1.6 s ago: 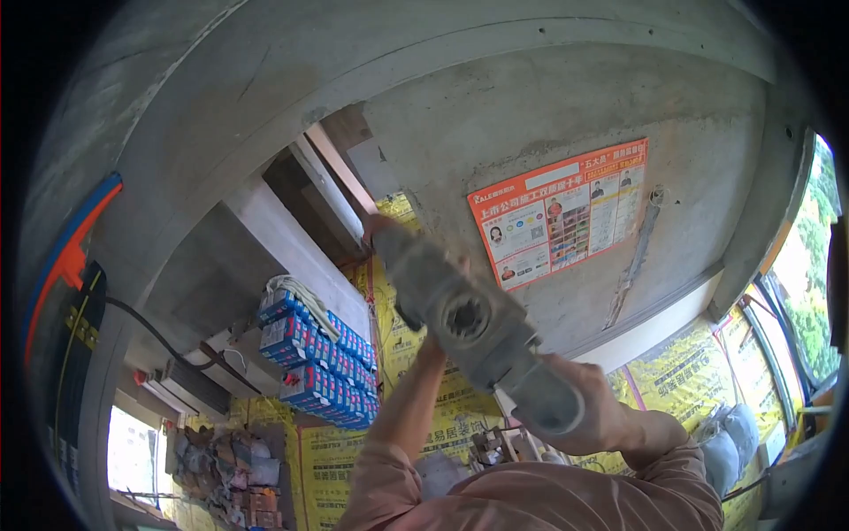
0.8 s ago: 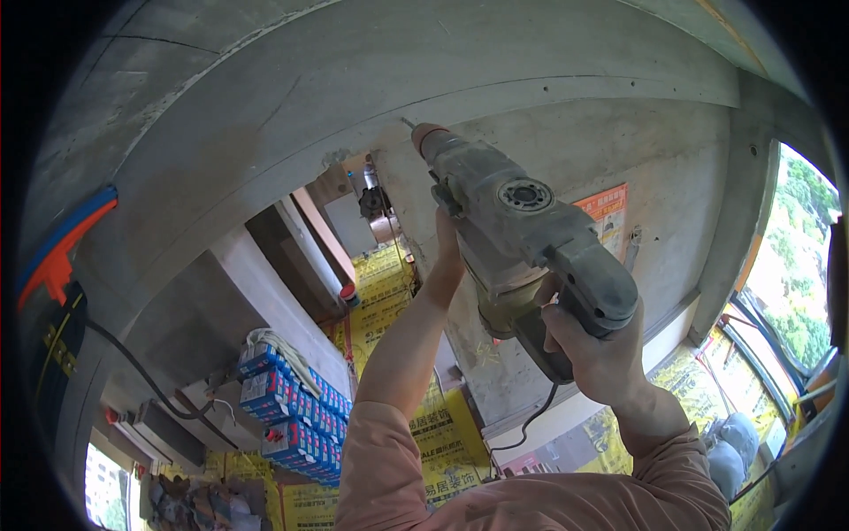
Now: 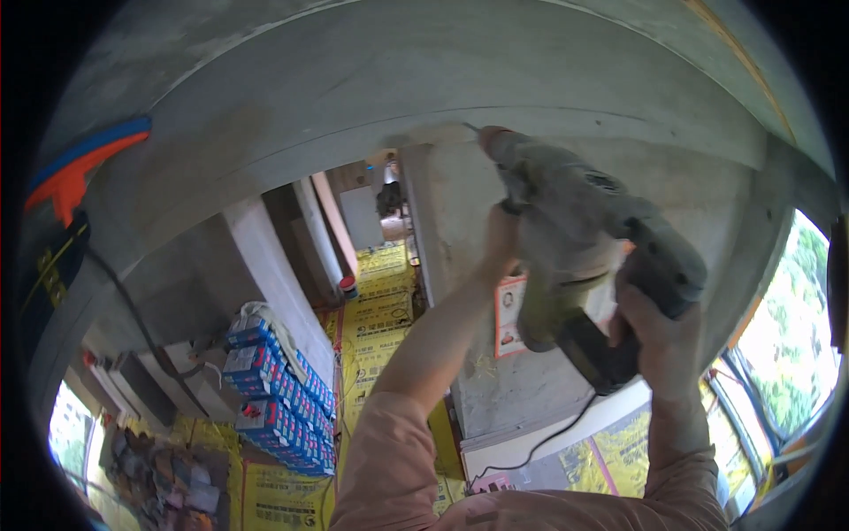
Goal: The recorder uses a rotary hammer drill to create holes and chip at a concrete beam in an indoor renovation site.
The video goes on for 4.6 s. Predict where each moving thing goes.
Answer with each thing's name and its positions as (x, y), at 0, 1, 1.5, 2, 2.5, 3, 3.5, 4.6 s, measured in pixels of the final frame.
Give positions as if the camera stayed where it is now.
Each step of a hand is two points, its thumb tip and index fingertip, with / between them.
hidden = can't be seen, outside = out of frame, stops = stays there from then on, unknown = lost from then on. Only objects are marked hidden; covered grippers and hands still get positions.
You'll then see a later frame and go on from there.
gray and green rotary hammer drill: (584, 232) (601, 209) (597, 202) (599, 199) (592, 195) (597, 191) (591, 194) (581, 184)
left hand: (518, 203)/(528, 208) (572, 195)/(567, 190) (567, 192)/(570, 184) (546, 180)/(569, 170) (559, 177)/(570, 171) (559, 176)/(562, 162) (557, 179)/(560, 165) (550, 177)/(553, 161)
right hand: (620, 289)/(623, 263) (628, 265)/(638, 217) (634, 268)/(650, 207) (627, 271)/(643, 212) (639, 257)/(648, 209) (636, 244)/(641, 210) (637, 262)/(645, 207) (602, 243)/(611, 202)

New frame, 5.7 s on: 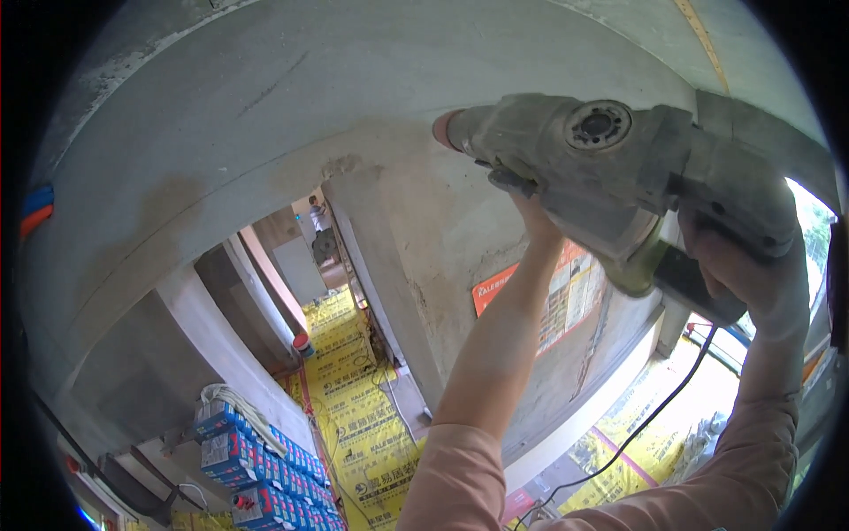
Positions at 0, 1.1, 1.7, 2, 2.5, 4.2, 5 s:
gray and green rotary hammer drill: (606, 175) (604, 167) (599, 170) (595, 165) (596, 168) (578, 161) (594, 131)
left hand: (543, 170)/(522, 153) (555, 172)/(563, 141) (577, 182)/(572, 149) (586, 188)/(579, 155) (581, 186)/(573, 155) (580, 171)/(567, 139) (590, 159)/(576, 130)
right hand: (698, 232)/(688, 180) (695, 230)/(700, 152) (696, 244)/(702, 164) (699, 227)/(700, 153) (696, 236)/(700, 156) unknown

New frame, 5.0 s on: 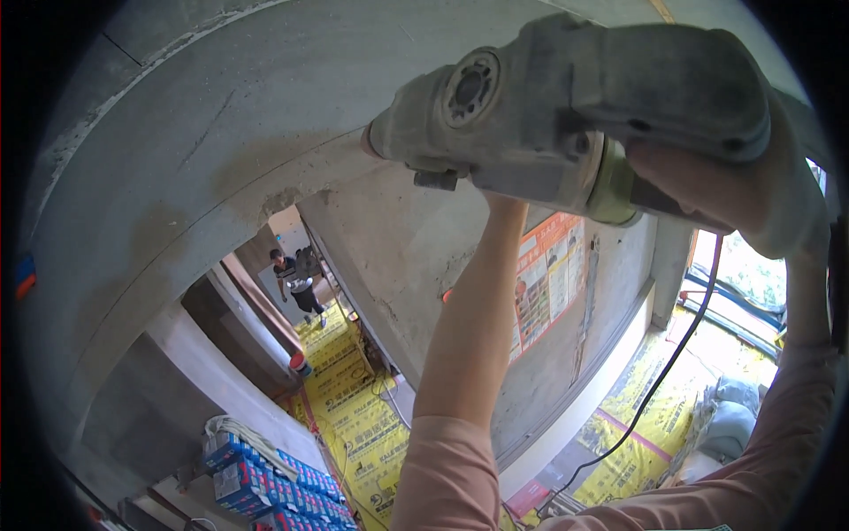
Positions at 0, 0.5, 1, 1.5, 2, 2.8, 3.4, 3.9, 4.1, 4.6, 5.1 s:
gray and green rotary hammer drill: (537, 122) (526, 128) (532, 116) (528, 116) (532, 117) (542, 144) (603, 413) (553, 519) (557, 520) (564, 511) (553, 509)
left hand: (537, 152)/(518, 124) (531, 137)/(509, 111) (525, 126)/(501, 101) (523, 121)/(497, 98) (532, 116)/(505, 94) (483, 148)/(481, 143) (547, 417)/(527, 402) (539, 522)/(520, 514) (539, 520)/(519, 513) (539, 517)/(522, 511) (539, 515)/(521, 507)

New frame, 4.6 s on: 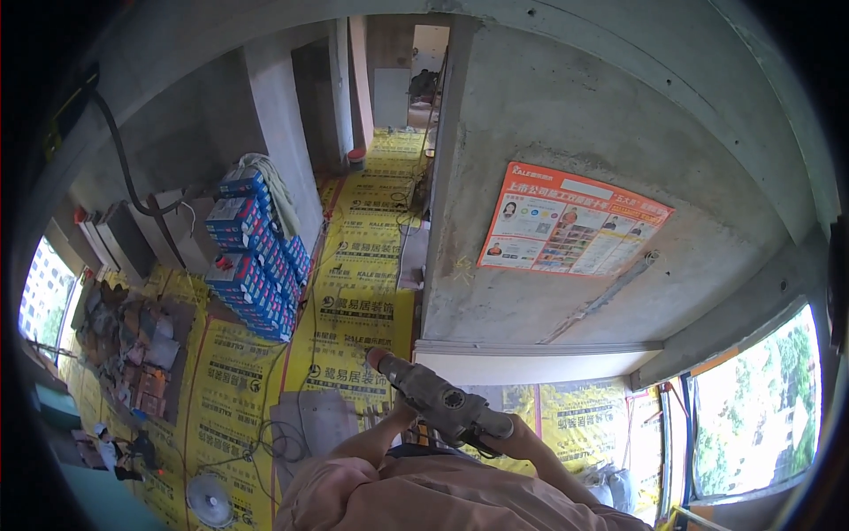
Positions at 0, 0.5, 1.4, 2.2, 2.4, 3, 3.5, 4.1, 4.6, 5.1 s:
gray and green rotary hammer drill: (447, 404) (442, 392) (437, 396) (334, 409) (299, 401) (297, 391) (285, 395) (250, 374) (251, 373) (238, 376)
left hand: (428, 395)/(422, 378) (429, 391)/(425, 373) (416, 390)/(406, 379) (364, 416)/(370, 415) (324, 431)/(325, 435) (345, 420)/(348, 412) (325, 400)/(329, 395) (289, 400)/(295, 392) (290, 407)/(297, 398) (277, 401)/(283, 388)
right hand: (482, 439)/(479, 428) (476, 429)/(472, 415) (472, 424)/(474, 412) (351, 446)/(359, 426) (319, 446)/(328, 428) (312, 423)/(320, 405) (286, 429)/(294, 414) (254, 401)/(263, 386) (243, 403)/(256, 392) (235, 405)/(246, 386)

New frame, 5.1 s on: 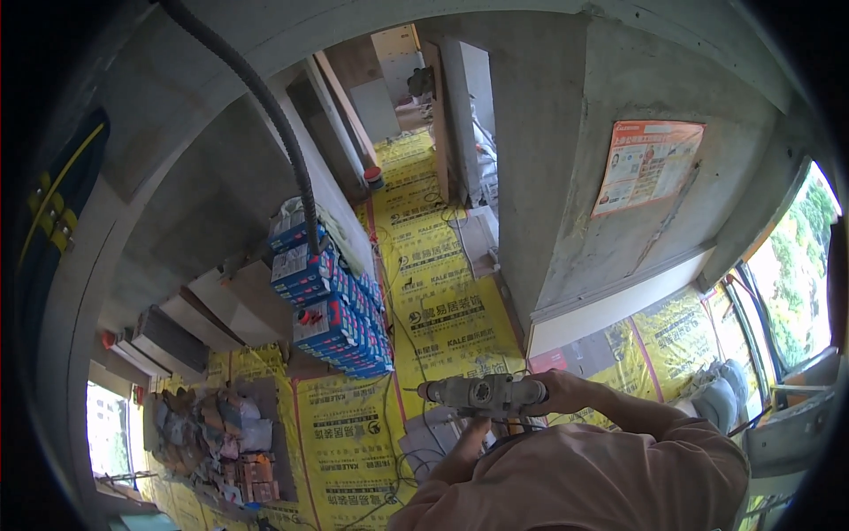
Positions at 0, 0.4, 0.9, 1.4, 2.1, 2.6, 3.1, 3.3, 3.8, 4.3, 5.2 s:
gray and green rotary hammer drill: (483, 394) (482, 403) (505, 316) (620, 143) (622, 101) (618, 77) (624, 66) (647, 67) (648, 62) (650, 61) (633, 66)
left hand: (524, 398)/(522, 383) (497, 431)/(496, 415) (505, 310)/(507, 298) (552, 106)/(564, 103) (553, 65)/(558, 69) (563, 63)/(562, 63) (582, 61)/(575, 53) (617, 73)/(603, 54) (620, 66)/(611, 45) (627, 72)/(615, 44) (601, 68)/(596, 46)
right hand: (530, 414)/(522, 391) (533, 421)/(522, 403) (600, 386)/(595, 346) (703, 223)/(703, 203) (699, 130)/(696, 138) (707, 100)/(704, 108) (700, 86)/(700, 91) (712, 89)/(715, 87) (706, 90)/(721, 82) (703, 86)/(719, 76) (686, 100)/(698, 77)

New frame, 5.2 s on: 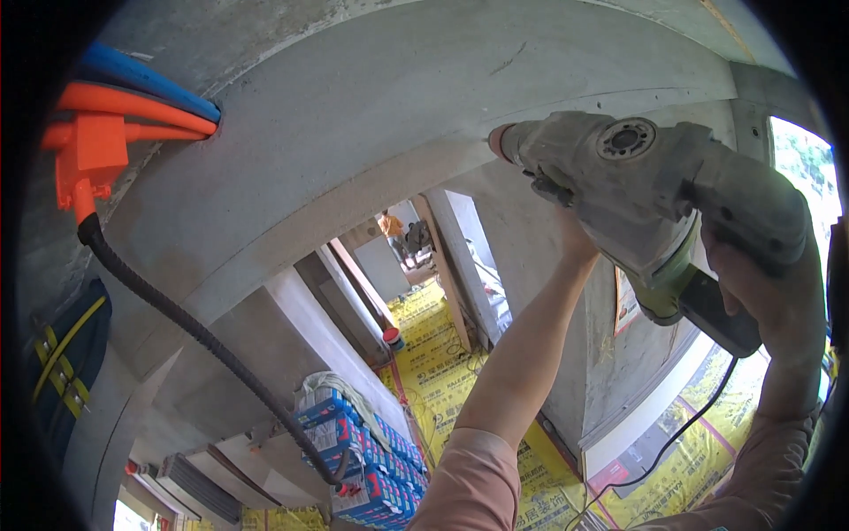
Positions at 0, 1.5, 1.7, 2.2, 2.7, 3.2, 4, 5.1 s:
gray and green rotary hammer drill: (630, 196) (624, 200) (625, 199) (623, 192) (635, 195) (640, 232) (633, 242) (651, 203)
left hand: (594, 200)/(581, 175) (581, 191)/(581, 167) (570, 183)/(578, 162) (588, 192)/(581, 168) (582, 187)/(585, 166) (568, 204)/(581, 192) (548, 215)/(557, 203) (587, 200)/(585, 188)
right hand: (710, 250)/(713, 202) (692, 252)/(696, 214) (691, 245)/(696, 208) (687, 232)/(691, 203) (699, 228)/(702, 204) (745, 282)/(738, 273) (734, 289)/(725, 289) (736, 217)/(730, 209)

